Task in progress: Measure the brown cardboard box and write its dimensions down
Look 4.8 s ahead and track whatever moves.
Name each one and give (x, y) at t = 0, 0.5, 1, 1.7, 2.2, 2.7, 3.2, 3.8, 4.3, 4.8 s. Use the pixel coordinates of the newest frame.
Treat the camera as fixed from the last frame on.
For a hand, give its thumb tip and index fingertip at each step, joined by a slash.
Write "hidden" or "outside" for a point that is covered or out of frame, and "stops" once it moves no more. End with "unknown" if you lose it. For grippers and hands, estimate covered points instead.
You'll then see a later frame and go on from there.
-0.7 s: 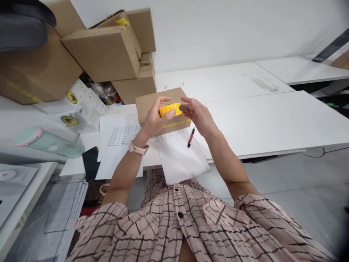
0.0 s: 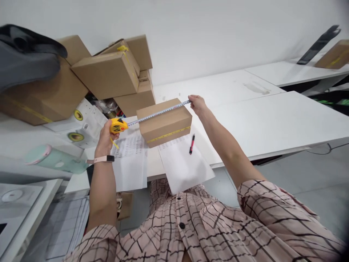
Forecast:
brown cardboard box with yellow tape: (165, 122) (165, 122) (165, 122) (165, 122) (165, 122) (162, 122) (160, 113) (158, 114) (158, 115) (160, 121)
yellow tape measure: (118, 127) (127, 124) (154, 148) (173, 134) (171, 136) (141, 145) (148, 128) (174, 143) (177, 144) (171, 163)
left hand: (113, 119)/(118, 123) (123, 117)/(127, 121) (154, 150)/(156, 138) (171, 125)/(174, 128) (171, 131)/(174, 132) (145, 143)/(138, 140) (154, 129)/(146, 123) (180, 143)/(175, 137) (183, 145)/(177, 137) (178, 167)/(169, 153)
right hand: (186, 96)/(191, 98) (177, 105)/(182, 110) (173, 94)/(177, 99) (159, 102)/(158, 104) (158, 99)/(157, 101) (186, 108)/(184, 109) (171, 91)/(170, 96) (168, 97)/(160, 92) (167, 97)/(161, 93) (165, 114)/(166, 106)

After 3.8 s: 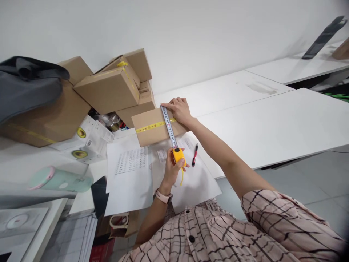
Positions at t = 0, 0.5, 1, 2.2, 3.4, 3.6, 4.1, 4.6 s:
brown cardboard box with yellow tape: (160, 126) (160, 127) (162, 133) (164, 127) stops
yellow tape measure: (178, 156) (181, 157) (177, 179) (154, 127) stops
red and black pen: (195, 155) (195, 155) (195, 155) (194, 155) (195, 158) (173, 153) (175, 155) (175, 155)
left hand: (185, 158)/(179, 150) (189, 160)/(181, 149) (185, 184)/(174, 168) (162, 135)/(151, 121) (186, 178)/(178, 162) (181, 175)/(177, 163) (174, 172)/(175, 165) (174, 172)/(174, 164)
right hand: (169, 108)/(161, 103) (168, 108)/(161, 105) (167, 126)/(168, 117) (190, 155)/(192, 151) (189, 158)/(192, 160) (174, 150)/(169, 153) (165, 157)/(169, 158) (166, 158)/(171, 159)

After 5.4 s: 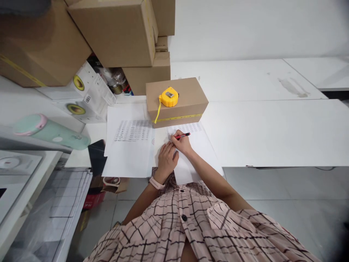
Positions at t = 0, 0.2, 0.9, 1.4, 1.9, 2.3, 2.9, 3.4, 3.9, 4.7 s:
yellow tape measure: (170, 97) (170, 97) (170, 97) (170, 97) (170, 97) (170, 97) (170, 97) (170, 97) (188, 122) (128, 99)
red and black pen: (182, 135) (182, 136) (181, 136) (182, 135) (182, 135) (182, 135) (188, 137) (203, 145) stops
left hand: (176, 152)/(178, 145) (176, 151)/(178, 145) (176, 152)/(178, 145) (176, 152)/(178, 145) (176, 152)/(178, 145) (176, 152)/(178, 145) (176, 152)/(178, 146) (169, 110)/(163, 100) (193, 126)/(191, 112) (128, 94)/(131, 94)
right hand: (172, 136)/(176, 139) (172, 136)/(176, 139) (172, 136)/(176, 139) (173, 136)/(177, 138) (173, 136)/(177, 138) (173, 136)/(177, 138) (179, 134)/(182, 137) (210, 142)/(202, 134) (214, 135)/(207, 130) (204, 81)/(207, 84)

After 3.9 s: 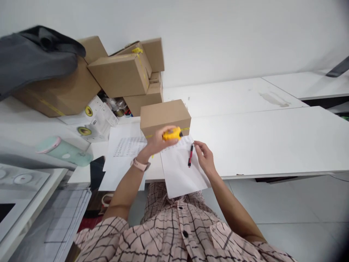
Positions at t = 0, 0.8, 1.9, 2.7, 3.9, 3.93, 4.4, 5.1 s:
brown cardboard box with yellow tape: (165, 118) (165, 118) (165, 118) (165, 118) (152, 121) (149, 122) (145, 125) (167, 119)
yellow tape measure: (172, 134) (125, 120) (157, 154) (169, 135) (146, 137) (147, 134) (115, 131) (137, 129)
left hand: (176, 138)/(175, 126) (126, 116)/(128, 116) (156, 150)/(161, 146) (166, 124)/(171, 128) (148, 131)/(147, 129) (149, 129)/(148, 127) (119, 130)/(115, 126) (138, 129)/(135, 121)
right hand: (198, 144)/(193, 140) (186, 101)/(189, 103) (172, 98)/(172, 101) (164, 103)/(163, 102) (183, 109)/(179, 108) (180, 108)/(176, 107) (179, 128)/(177, 128) (185, 106)/(190, 95)

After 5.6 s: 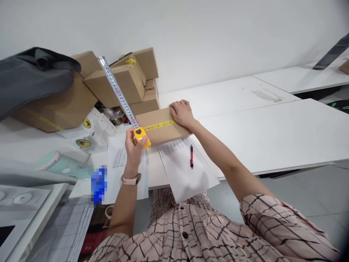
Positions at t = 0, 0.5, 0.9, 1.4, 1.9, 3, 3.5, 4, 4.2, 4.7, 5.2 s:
brown cardboard box with yellow tape: (162, 126) (162, 125) (162, 125) (162, 126) (165, 132) (165, 131) (163, 125) (164, 119) (165, 119) (171, 124) (171, 126)
yellow tape measure: (142, 137) (180, 161) (184, 160) (180, 165) (154, 168) (174, 163) (174, 161) (174, 161) (174, 161) (174, 161) (176, 167)
red and black pen: (191, 156) (191, 156) (191, 156) (191, 156) (191, 156) (191, 156) (185, 142) (187, 139) (188, 141) (195, 154) (191, 154)
white sheet of paper with handwritten notes: (187, 168) (187, 168) (187, 168) (187, 168) (187, 168) (187, 168) (183, 157) (184, 154) (185, 155) (187, 164) (185, 164)
left hand: (149, 137)/(141, 131) (185, 161)/(181, 155) (191, 165)/(185, 158) (187, 171)/(181, 160) (163, 170)/(151, 162) (178, 169)/(178, 157) (167, 139)/(165, 124) (174, 123)/(168, 116) (175, 124)/(170, 116) (177, 146)/(175, 138) (180, 170)/(180, 158)
right hand: (173, 107)/(170, 107) (171, 107)/(166, 101) (171, 106)/(166, 107) (170, 108)/(166, 105) (170, 137)/(171, 128) (189, 157)/(188, 153) (184, 146)/(188, 146) (188, 146)/(189, 148) (190, 150)/(191, 152) (196, 164)/(198, 167) (195, 163)/(198, 167)

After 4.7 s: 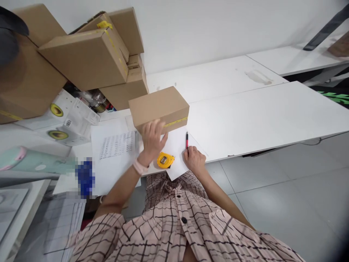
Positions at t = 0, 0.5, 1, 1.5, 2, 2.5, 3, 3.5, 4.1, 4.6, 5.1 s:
yellow tape measure: (165, 160) (167, 156) (152, 110) (155, 107) (152, 107) stops
red and black pen: (187, 142) (185, 143) (185, 146) (182, 152) (164, 152) (163, 154) (154, 138) (161, 135) (158, 135) stops
left hand: (168, 134)/(165, 125) (172, 158)/(172, 146) (161, 118)/(157, 102) (165, 120)/(159, 102) (170, 154)/(173, 152) (174, 153)/(175, 152) (175, 159)/(168, 144) (172, 155)/(164, 144) stops
right hand: (187, 150)/(189, 153) (187, 150)/(189, 153) (189, 154)/(188, 154) (187, 162)/(185, 160) (182, 164)/(181, 163) (182, 148)/(181, 154) (163, 131)/(168, 134) (158, 134)/(162, 136) (158, 136)/(163, 139) stops

